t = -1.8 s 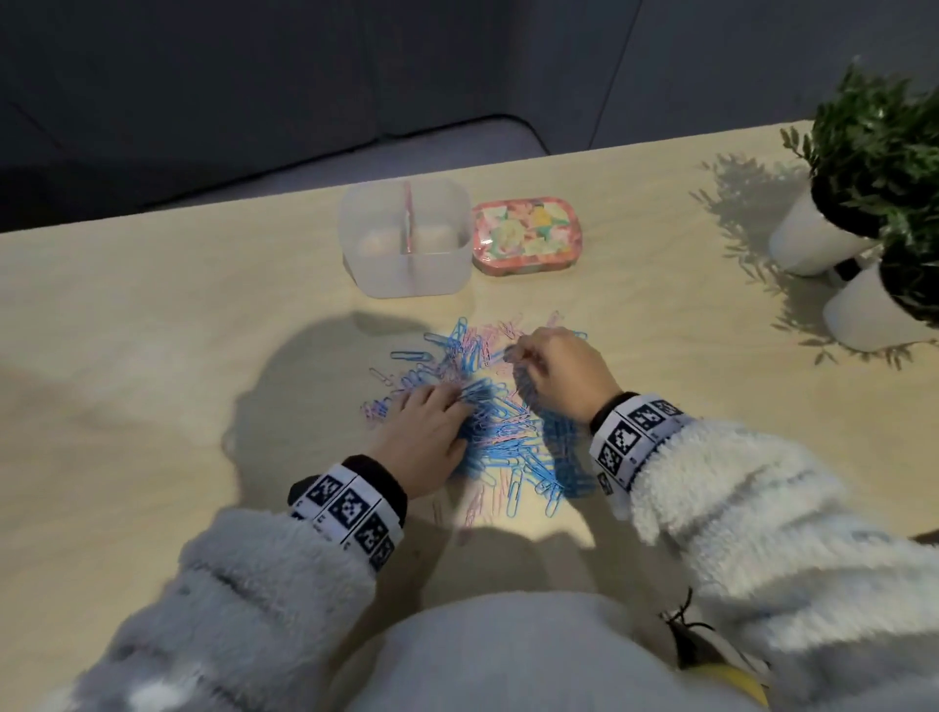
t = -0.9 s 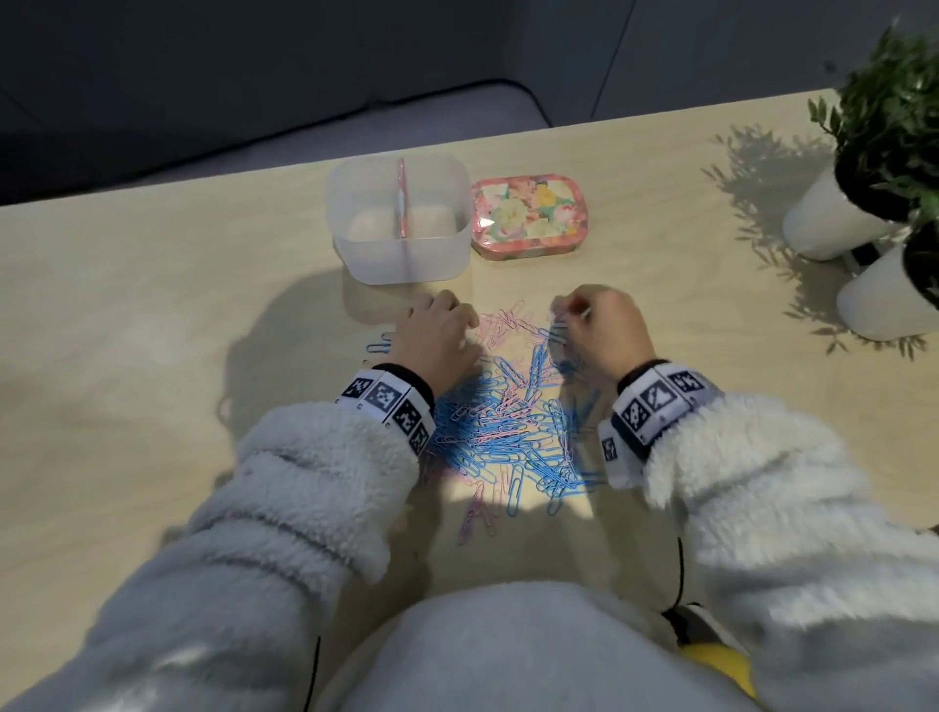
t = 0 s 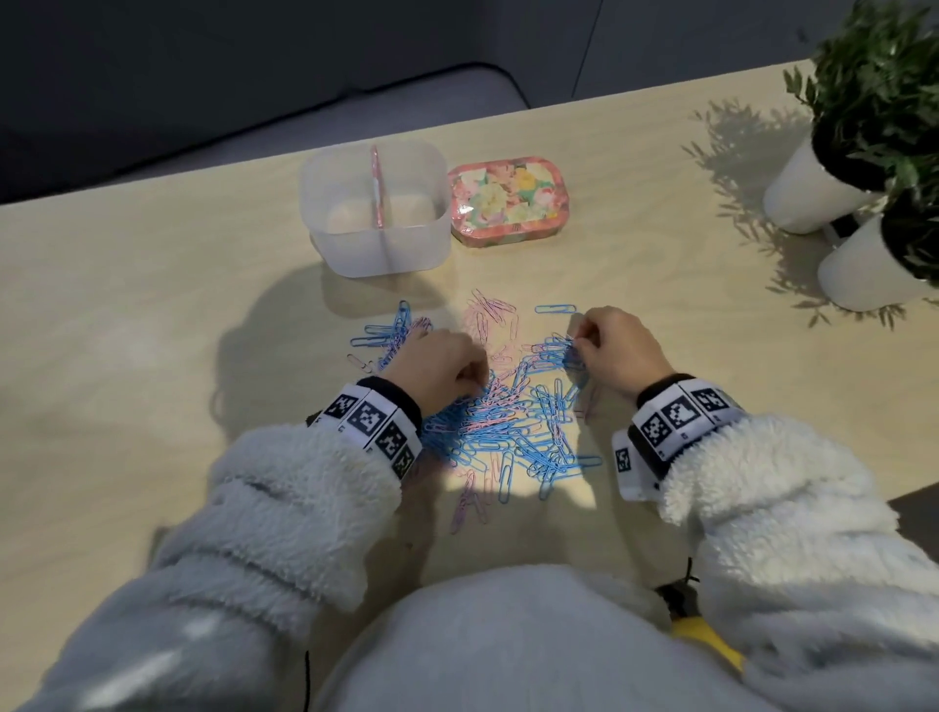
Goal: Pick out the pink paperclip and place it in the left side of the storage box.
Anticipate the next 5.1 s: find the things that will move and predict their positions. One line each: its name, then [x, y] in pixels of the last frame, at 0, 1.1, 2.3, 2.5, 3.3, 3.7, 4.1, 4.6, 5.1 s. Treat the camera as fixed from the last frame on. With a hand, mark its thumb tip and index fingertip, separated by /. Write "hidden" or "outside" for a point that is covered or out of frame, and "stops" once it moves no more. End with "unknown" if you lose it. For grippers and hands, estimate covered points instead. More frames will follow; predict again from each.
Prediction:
bunch of pink paperclips: [490, 311] [482, 320] [332, 211] hidden hidden hidden hidden hidden hidden
left hand: [483, 381]/[482, 378] [476, 329]/[484, 314] [332, 209]/[340, 209] [348, 214]/[357, 230] [514, 374]/[505, 371] [547, 386]/[543, 374] [534, 372]/[531, 370] [548, 398]/[551, 382] [538, 433]/[556, 409]
right hand: [582, 347]/[574, 349] [494, 327]/[489, 316] [377, 162]/[378, 189] [471, 198]/[463, 220] [576, 389]/[578, 389] [592, 362]/[585, 362] [586, 347]/[589, 348] [585, 395]/[580, 397] [585, 430]/[590, 416]

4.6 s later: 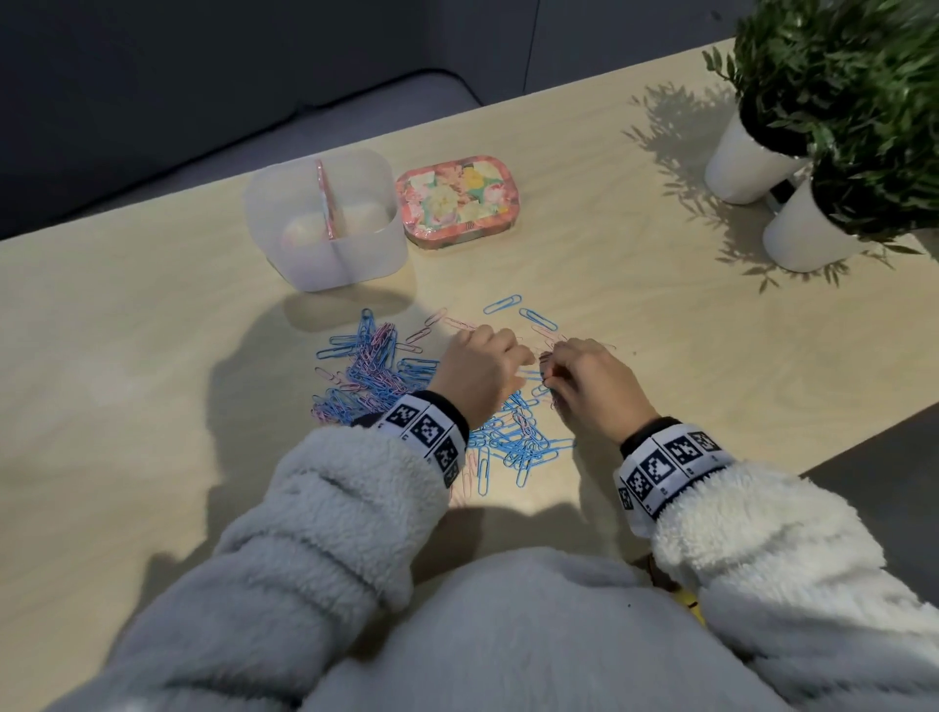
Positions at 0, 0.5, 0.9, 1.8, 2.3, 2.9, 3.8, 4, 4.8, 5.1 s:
bunch of pink paperclips: hidden hidden hidden [518, 341] [518, 341] [518, 341] [527, 345] [527, 345] [395, 264] [261, 215]
small bunch of pink paperclips: hidden hidden hidden hidden hidden hidden hidden hidden [516, 343] [452, 259]
blue paperclip: [538, 319] [538, 319] [538, 319] [538, 319] [538, 319] [538, 319] [555, 305] stops
left hand: [517, 388]/[519, 372] [512, 423]/[526, 398] [521, 419]/[533, 390] [569, 454]/[567, 435] [575, 414]/[570, 388] [421, 307]/[438, 305] [510, 366]/[508, 320] [521, 363]/[524, 325] [423, 273]/[426, 267] [288, 218]/[286, 212]
right hand: [553, 381]/[549, 384] [556, 414]/[560, 401] [591, 398]/[592, 402] [629, 404]/[625, 401] [606, 339]/[615, 336] [535, 354]/[530, 351] [527, 370]/[561, 337] [517, 378]/[538, 349] [521, 363]/[522, 357] [461, 277]/[463, 272]

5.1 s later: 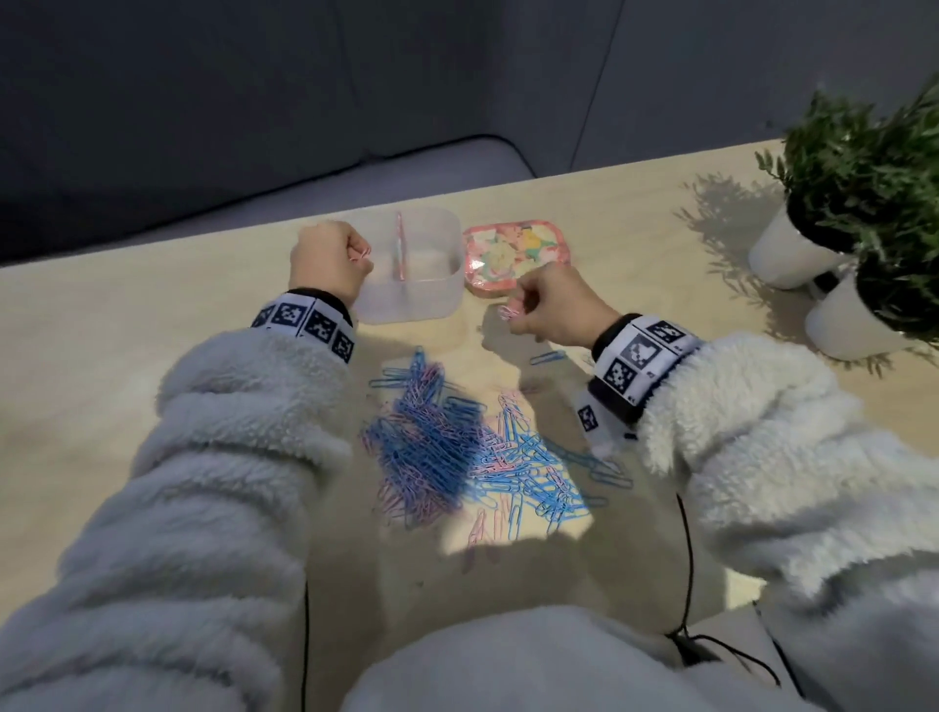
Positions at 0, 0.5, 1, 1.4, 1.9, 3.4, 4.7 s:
small bunch of pink paperclips: [509, 310] [374, 258] hidden hidden hidden hidden hidden
few pink paperclips: hidden hidden hidden hidden [459, 360] [506, 409] [438, 360]
few pink paperclips: hidden hidden [517, 390] [523, 387] [536, 396] [589, 409] [554, 379]
left hand: [366, 258]/[365, 252] [351, 242]/[365, 252] [412, 311]/[408, 317] [439, 359]/[431, 360] [457, 334]/[474, 348] [523, 421]/[507, 417] [450, 355]/[446, 374]
right hand: [515, 327]/[518, 323] [377, 252]/[374, 248] [553, 350]/[553, 356] [527, 404]/[520, 388] [550, 406]/[548, 410] [587, 412]/[602, 422] [557, 386]/[552, 388]

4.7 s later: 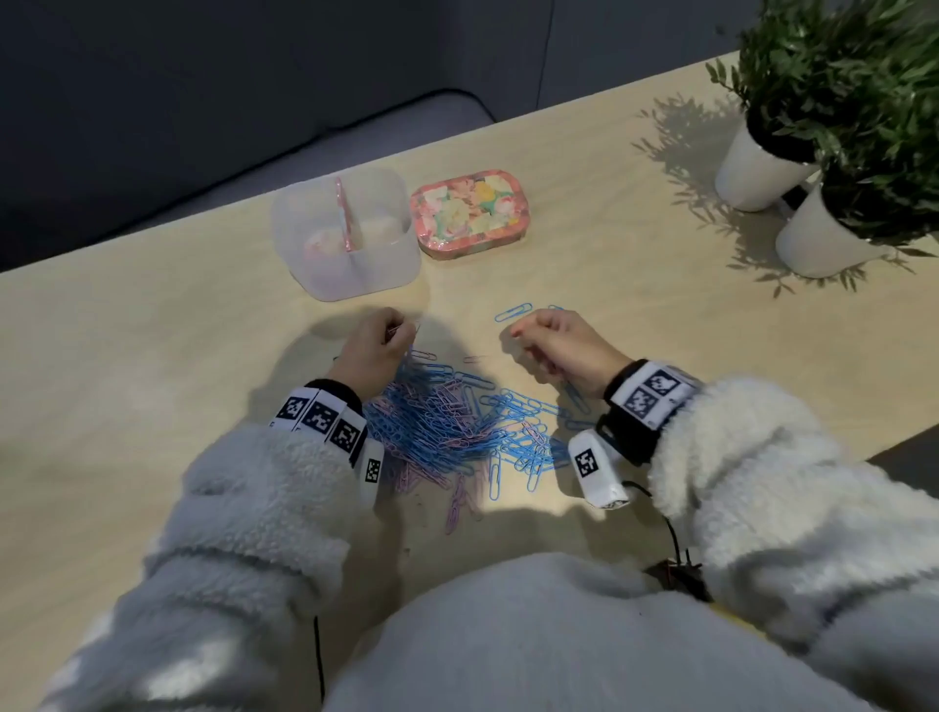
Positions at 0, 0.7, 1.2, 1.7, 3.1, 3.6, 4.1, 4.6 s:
few pink paperclips: [396, 329] [311, 231] hidden hidden hidden hidden hidden hidden
few pink paperclips: [515, 333] [418, 271] [295, 230] hidden hidden hidden hidden hidden
left hand: [409, 323]/[405, 342] [306, 206]/[312, 230] [292, 283]/[297, 278] [383, 389]/[368, 377] [407, 320]/[413, 322] [458, 351]/[445, 344] [423, 321]/[419, 339] [349, 323]/[343, 344]
right hand: [522, 340]/[515, 343] [433, 277]/[428, 285] [295, 207]/[286, 221] [412, 356]/[370, 340] [465, 343]/[466, 345] [567, 303]/[566, 309] [518, 325]/[513, 321] [480, 303]/[481, 306]

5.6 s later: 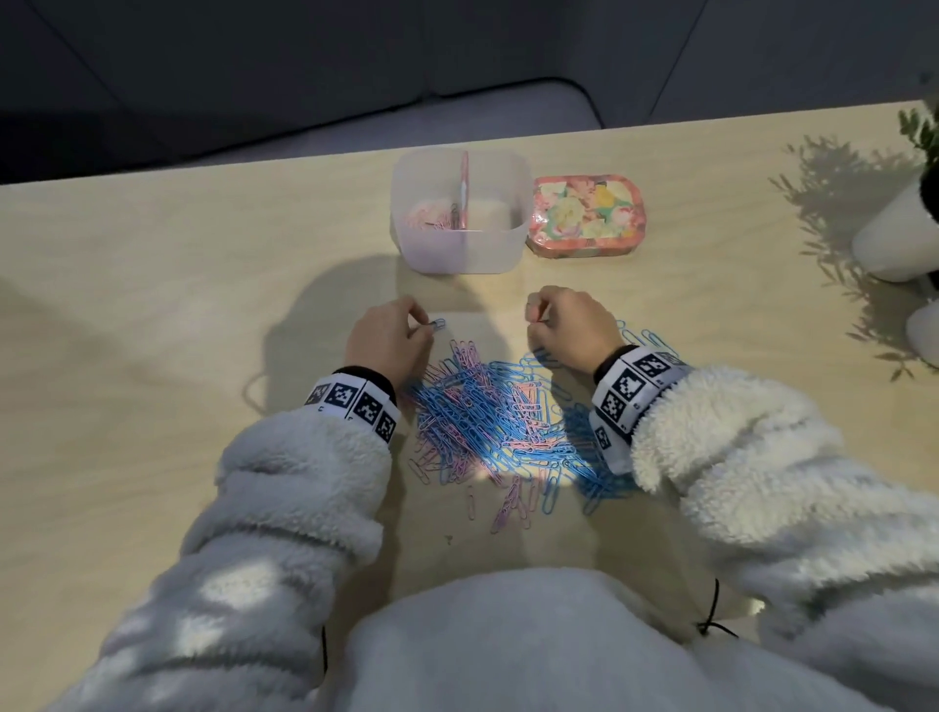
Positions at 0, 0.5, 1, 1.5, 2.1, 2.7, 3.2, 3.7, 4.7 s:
pink paperclip: hidden [463, 350] [470, 272] [464, 229] [463, 210] hidden hidden hidden hidden
left hand: [428, 323]/[424, 323] [439, 368]/[425, 366] [446, 327]/[447, 339] [453, 328]/[463, 349] [399, 330]/[400, 336] [432, 342]/[424, 341] [425, 199]/[424, 199] [499, 289]/[486, 291] [513, 386]/[493, 381]
right hand: [537, 326]/[530, 328] [464, 353]/[473, 354] [461, 260]/[492, 274] [468, 230]/[485, 236] [479, 196]/[455, 199] [477, 379]/[480, 374] [521, 350]/[529, 345] [542, 306]/[552, 319] [518, 366]/[510, 356]

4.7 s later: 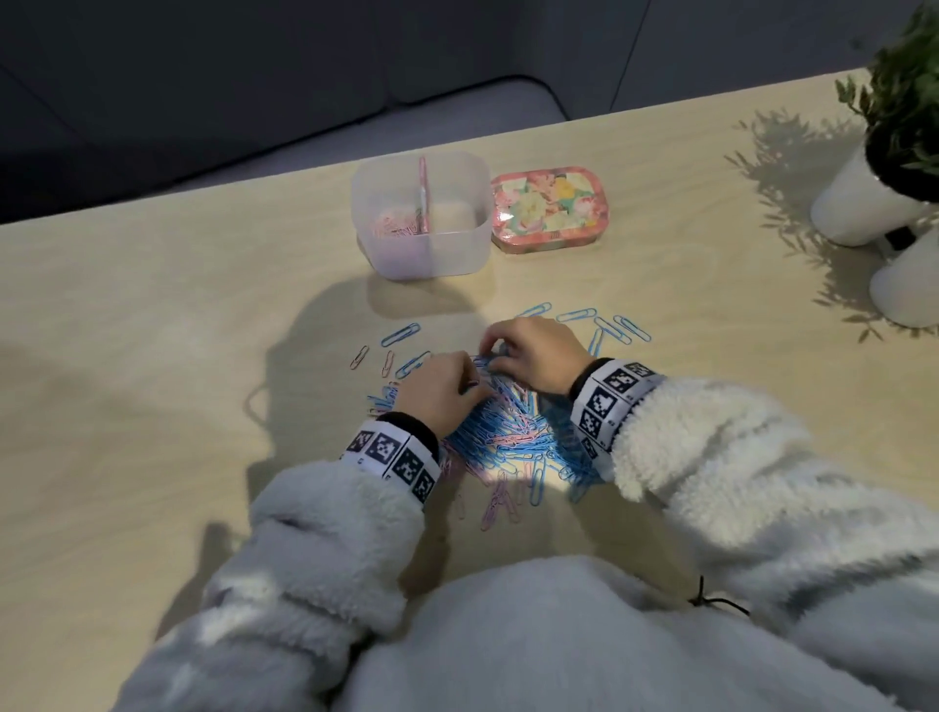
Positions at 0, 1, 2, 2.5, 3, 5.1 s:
few pink paperclips: hidden hidden [453, 378] [478, 380] [432, 347] hidden
left hand: [490, 383]/[471, 380] [476, 347]/[471, 374] [466, 358]/[470, 361] [496, 383]/[486, 383] [448, 308]/[451, 324] [391, 240]/[392, 233]
right hand: [494, 363]/[485, 353] [558, 360]/[563, 362] [566, 354]/[582, 361] [545, 372]/[566, 371] [571, 343]/[580, 341] [390, 221]/[382, 219]

